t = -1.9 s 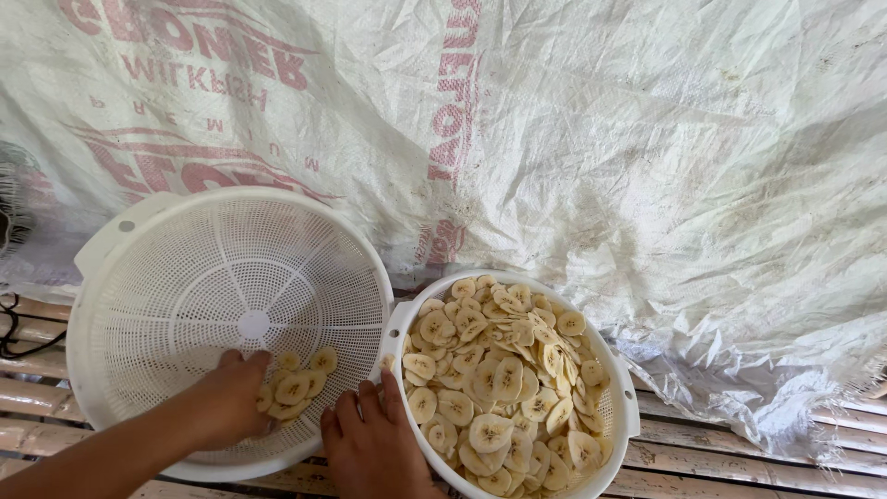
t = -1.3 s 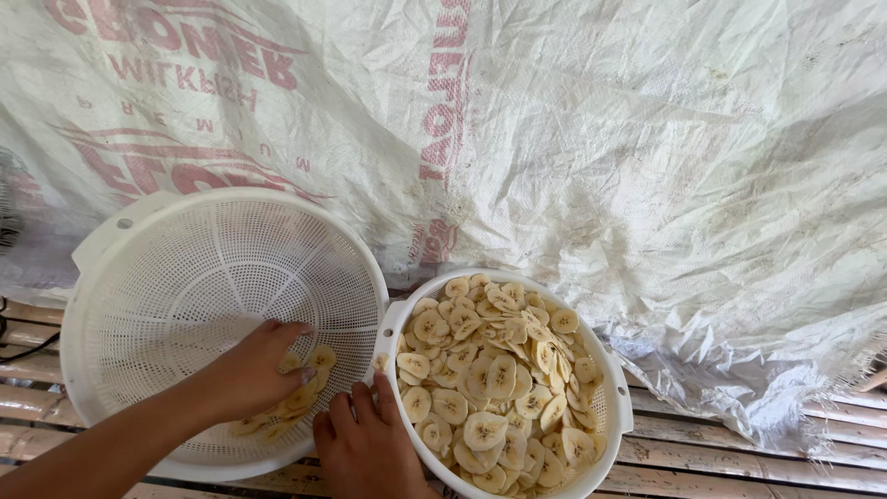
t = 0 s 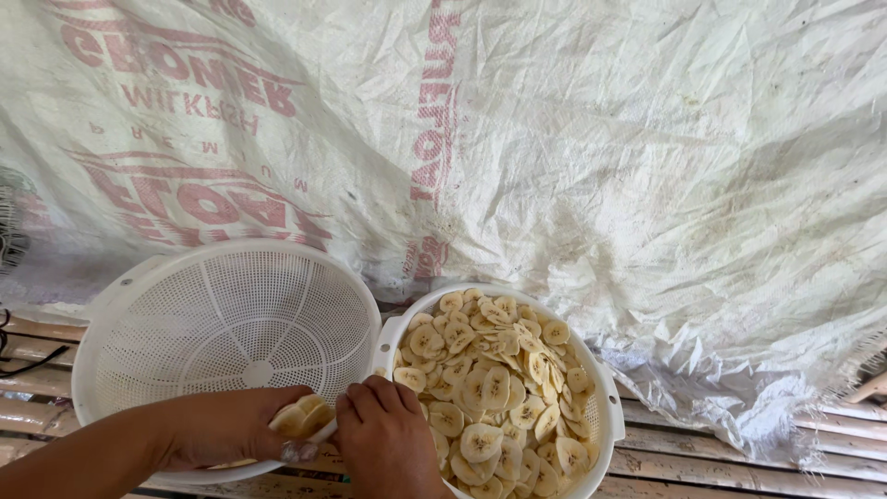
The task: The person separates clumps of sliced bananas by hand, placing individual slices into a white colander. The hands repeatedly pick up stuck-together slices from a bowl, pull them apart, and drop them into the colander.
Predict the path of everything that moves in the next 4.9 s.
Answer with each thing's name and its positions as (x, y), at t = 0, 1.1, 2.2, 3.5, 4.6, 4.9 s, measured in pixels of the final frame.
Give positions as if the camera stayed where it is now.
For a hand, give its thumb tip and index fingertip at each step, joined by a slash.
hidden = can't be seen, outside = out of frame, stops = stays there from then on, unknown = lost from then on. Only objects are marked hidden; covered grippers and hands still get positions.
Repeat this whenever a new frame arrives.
white plastic colander, nearly empty: (229, 360) (208, 350) stops
small clump of banana slices: (297, 416) (242, 311) (212, 295) (380, 318) (442, 327) (428, 315)
left hand: (312, 451)/(324, 422) (243, 296)/(276, 290) (167, 271)/(228, 256) (374, 285)/(402, 281) (440, 322)/(467, 312) (415, 297)/(444, 292)
right hand: (341, 429)/(343, 395) (271, 473)/(295, 427) (251, 476)/(234, 462) (423, 263)/(417, 243) (494, 347)/(480, 322) (525, 320)/(523, 299)

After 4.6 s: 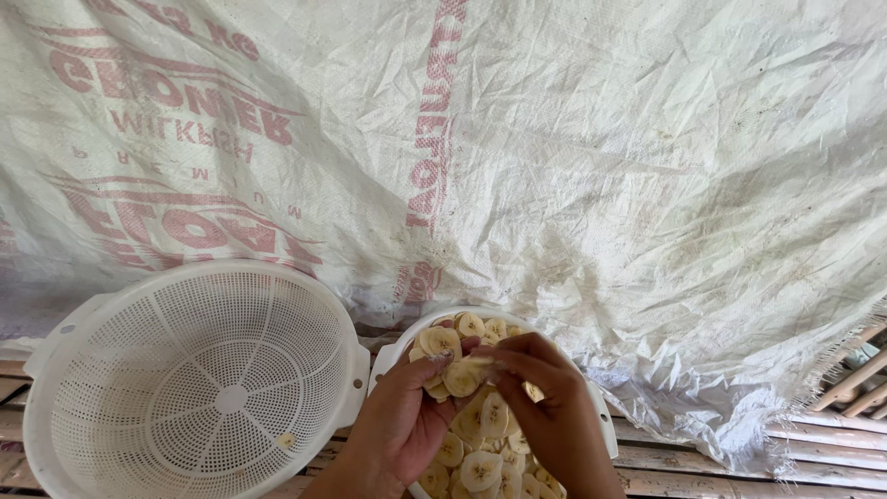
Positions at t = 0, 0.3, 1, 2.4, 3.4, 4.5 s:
small clump of banana slices: (443, 360) (430, 348) (437, 351) (447, 353) (459, 366) (457, 366)
left hand: (436, 352)/(461, 341) (410, 328)/(437, 321) (437, 351)/(447, 321) (425, 336)/(460, 323) (459, 353)/(474, 341) (445, 345)/(473, 336)
right hand: (492, 377)/(478, 352) (519, 349)/(516, 327) (465, 391)/(466, 358) (489, 369)/(489, 353) (503, 380)/(488, 354) (474, 387)/(464, 354)

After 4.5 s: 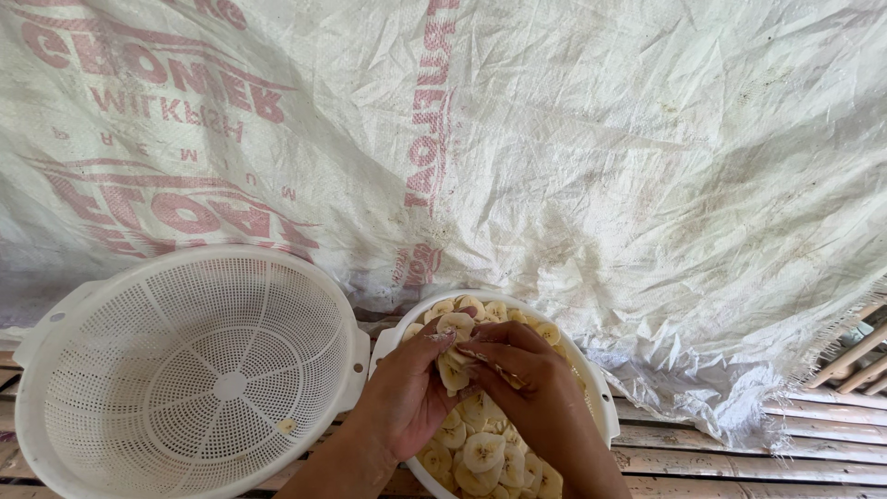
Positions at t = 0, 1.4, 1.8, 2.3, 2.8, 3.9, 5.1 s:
small clump of banana slices: (455, 352) (450, 333) (454, 330) (465, 342) (465, 351) (443, 351) (444, 347)
left hand: (442, 331)/(471, 322) (455, 334)/(464, 305) (469, 340)/(470, 313) (479, 365)/(480, 323) (481, 372)/(480, 339) (434, 347)/(455, 318) (465, 363)/(469, 331)
right hand: (472, 373)/(462, 340) (492, 353)/(481, 336) (531, 327)/(528, 306) (504, 345)/(500, 321) (497, 347)/(495, 325) (499, 345)/(493, 332) (489, 367)/(499, 336)

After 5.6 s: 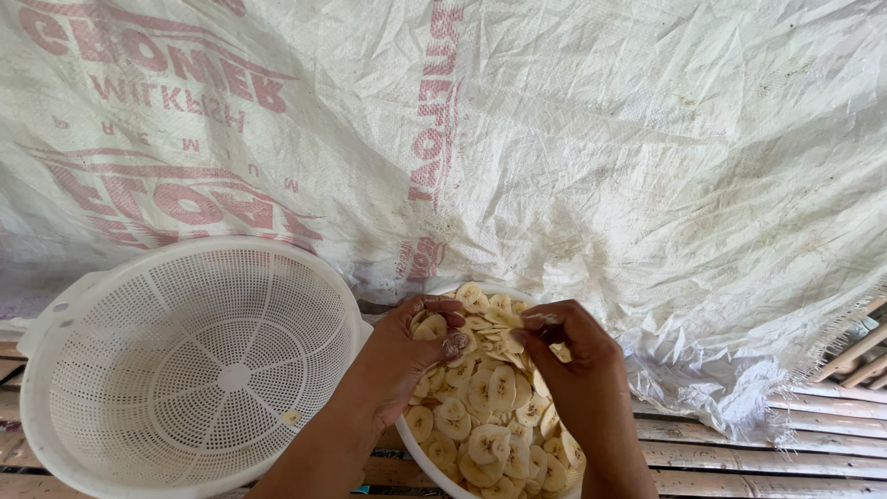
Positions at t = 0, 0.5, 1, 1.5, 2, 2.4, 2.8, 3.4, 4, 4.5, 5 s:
small clump of banana slices: (434, 330) (438, 350) (438, 343) (450, 335) (436, 327) (438, 331) (439, 334) (434, 333) (439, 338) (423, 333) (456, 341)
left hand: (464, 340)/(460, 314) (457, 332)/(464, 312) (431, 319)/(451, 300) (435, 309)/(465, 293) (459, 316)/(457, 311) (469, 323)/(467, 318) (473, 331)/(469, 325) (464, 332)/(468, 319) (468, 340)/(467, 331) (425, 302)/(441, 306) (448, 334)/(472, 298)
right hand: (518, 335)/(525, 322) (472, 364)/(470, 329) (460, 380)/(460, 344) (507, 334)/(499, 317) (496, 342)/(490, 320) (503, 342)/(497, 322) (513, 336)/(513, 318) (512, 343)/(510, 324) (498, 350)/(496, 334) (519, 329)/(513, 313) (475, 372)/(465, 337)

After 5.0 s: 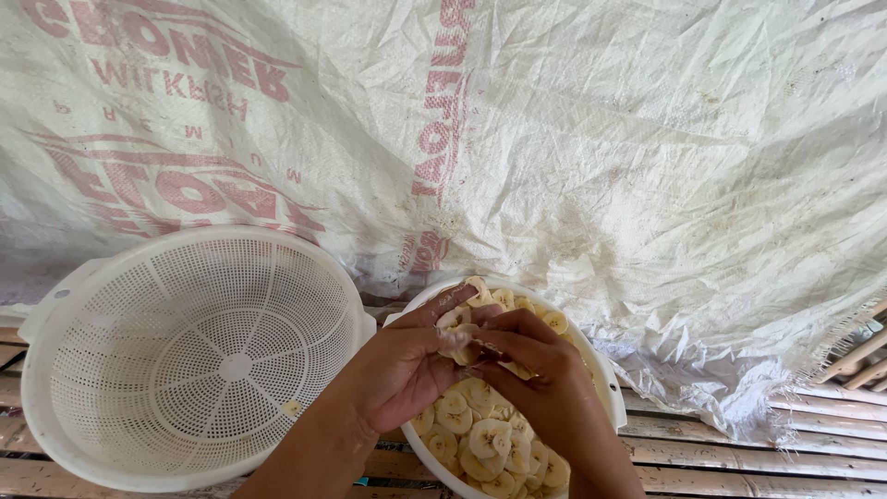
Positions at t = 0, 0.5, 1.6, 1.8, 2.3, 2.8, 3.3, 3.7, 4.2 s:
small clump of banana slices: (459, 337) (456, 324) (460, 327) (450, 332) (447, 326) (462, 349) (461, 330) (419, 386) hidden
left hand: (451, 330)/(475, 294) (452, 339)/(462, 285) (449, 322)/(447, 276) (436, 297)/(471, 292) (404, 281)/(459, 282) (428, 294)/(477, 304) (460, 357)/(469, 325) (414, 444)/(417, 417) (351, 473)/(347, 461)
right hand: (478, 368)/(469, 333) (549, 312)/(549, 293) (508, 323)/(502, 301) (482, 348)/(481, 305) (479, 375)/(483, 339) (473, 370)/(472, 344) (521, 335)/(516, 312) (500, 343)/(492, 327) (423, 368)/(417, 356)

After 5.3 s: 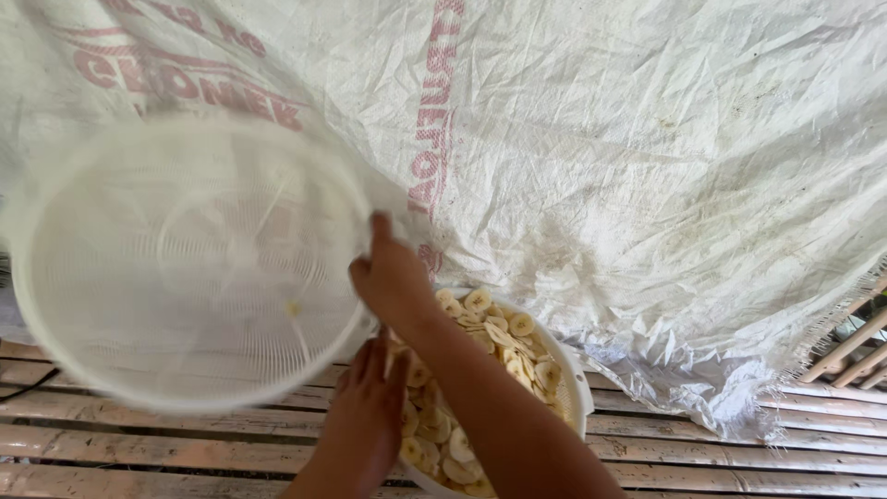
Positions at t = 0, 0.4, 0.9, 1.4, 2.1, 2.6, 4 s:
white plastic colander, nearly empty: (191, 263) (528, 185) (511, 382) (500, 400) stops
white colander full of banana slices: (481, 394) (345, 409) (218, 391) (228, 380) stops
handful of stuck banana slices: hidden hidden (250, 344) (262, 344) (210, 257) (485, 334) (480, 368)
left hand: (391, 403)/(398, 344) (243, 368)/(264, 312) (153, 301)/(139, 284) (255, 378)/(270, 317) (223, 240)/(242, 226) (476, 314)/(492, 298) (480, 354)/(496, 327)
right hand: (366, 265)/(379, 221) (665, 255)/(671, 207) (590, 378)/(587, 357) (576, 338)/(588, 315) (562, 372)/(560, 335) (517, 352)/(510, 308) (518, 336)/(521, 316)

